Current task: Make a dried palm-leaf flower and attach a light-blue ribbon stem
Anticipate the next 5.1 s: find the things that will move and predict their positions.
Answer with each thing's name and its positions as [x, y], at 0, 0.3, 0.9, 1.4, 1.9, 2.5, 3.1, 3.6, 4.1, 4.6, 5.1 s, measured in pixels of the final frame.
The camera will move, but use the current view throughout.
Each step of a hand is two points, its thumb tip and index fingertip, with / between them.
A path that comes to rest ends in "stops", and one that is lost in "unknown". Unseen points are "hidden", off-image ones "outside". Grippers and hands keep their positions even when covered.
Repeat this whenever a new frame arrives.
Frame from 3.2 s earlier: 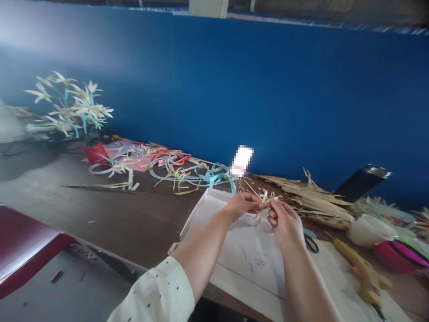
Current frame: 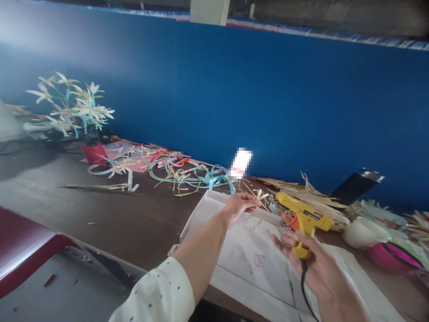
yellow hot glue gun: [303, 217] [304, 223] [295, 223] [293, 223] [294, 223] [294, 223] [293, 223] [293, 224] [293, 224] [294, 225] [297, 225]
right hand: [297, 232]/[294, 225] [290, 231]/[290, 229] [277, 226]/[279, 229] [277, 226]/[278, 229] [279, 226]/[280, 232] [279, 226]/[279, 231] [279, 227]/[279, 234] [279, 226]/[281, 241] [280, 226]/[283, 244] stops

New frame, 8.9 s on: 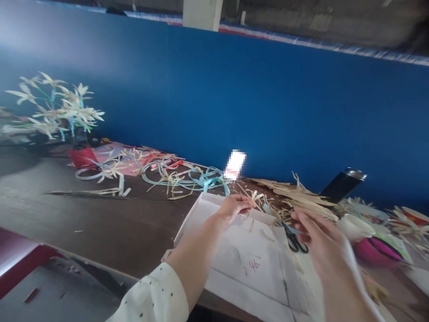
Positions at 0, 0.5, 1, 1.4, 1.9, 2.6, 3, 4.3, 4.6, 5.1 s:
right hand: [298, 213]/[298, 210] [258, 201]/[260, 202] [256, 200]/[256, 200] [256, 201]/[255, 202] [256, 202]/[255, 203] [256, 202]/[257, 204] [259, 200]/[259, 203] [258, 202]/[259, 207] [258, 203]/[258, 206] [258, 200]/[257, 202]

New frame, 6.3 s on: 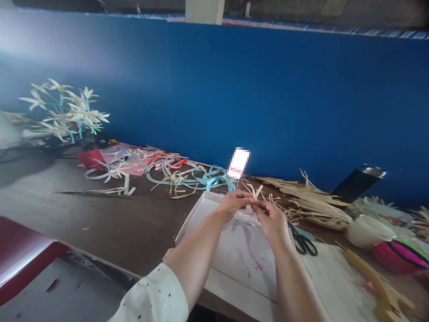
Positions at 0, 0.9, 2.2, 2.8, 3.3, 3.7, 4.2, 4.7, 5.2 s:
right hand: [253, 204]/[253, 205] [253, 204]/[253, 206] [263, 200]/[263, 204] [263, 202]/[264, 207] [263, 199]/[261, 204] [268, 197]/[265, 198] [276, 202]/[275, 205] [263, 231]/[263, 231] [263, 222]/[265, 220]

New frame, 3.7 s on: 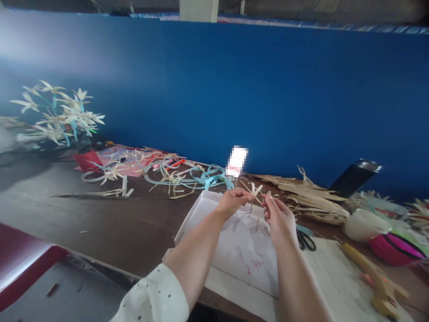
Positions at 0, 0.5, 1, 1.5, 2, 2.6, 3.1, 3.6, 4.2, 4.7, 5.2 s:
narrow palm-leaf petal strip: hidden hidden hidden hidden hidden hidden hidden hidden [253, 217] [260, 203] [261, 197]
right hand: [266, 195]/[263, 195] [274, 199]/[273, 202] [262, 228]/[262, 228] [261, 219]/[264, 217] unknown

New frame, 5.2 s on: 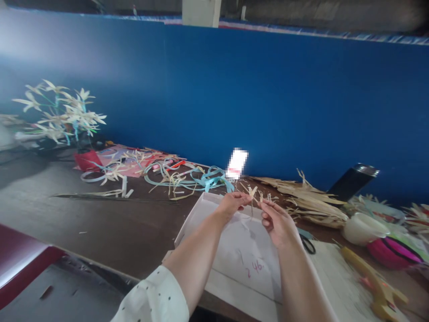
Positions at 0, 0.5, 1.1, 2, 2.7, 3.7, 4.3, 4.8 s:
small dried palm-leaf flower: [252, 194] [252, 194] [255, 196] [252, 195] [252, 193] [259, 200] stops
left hand: [253, 197]/[251, 199] [253, 198]/[252, 200] [255, 199]/[254, 201] [252, 197]/[250, 199] [253, 196]/[252, 198] [260, 205]/[258, 206] stops

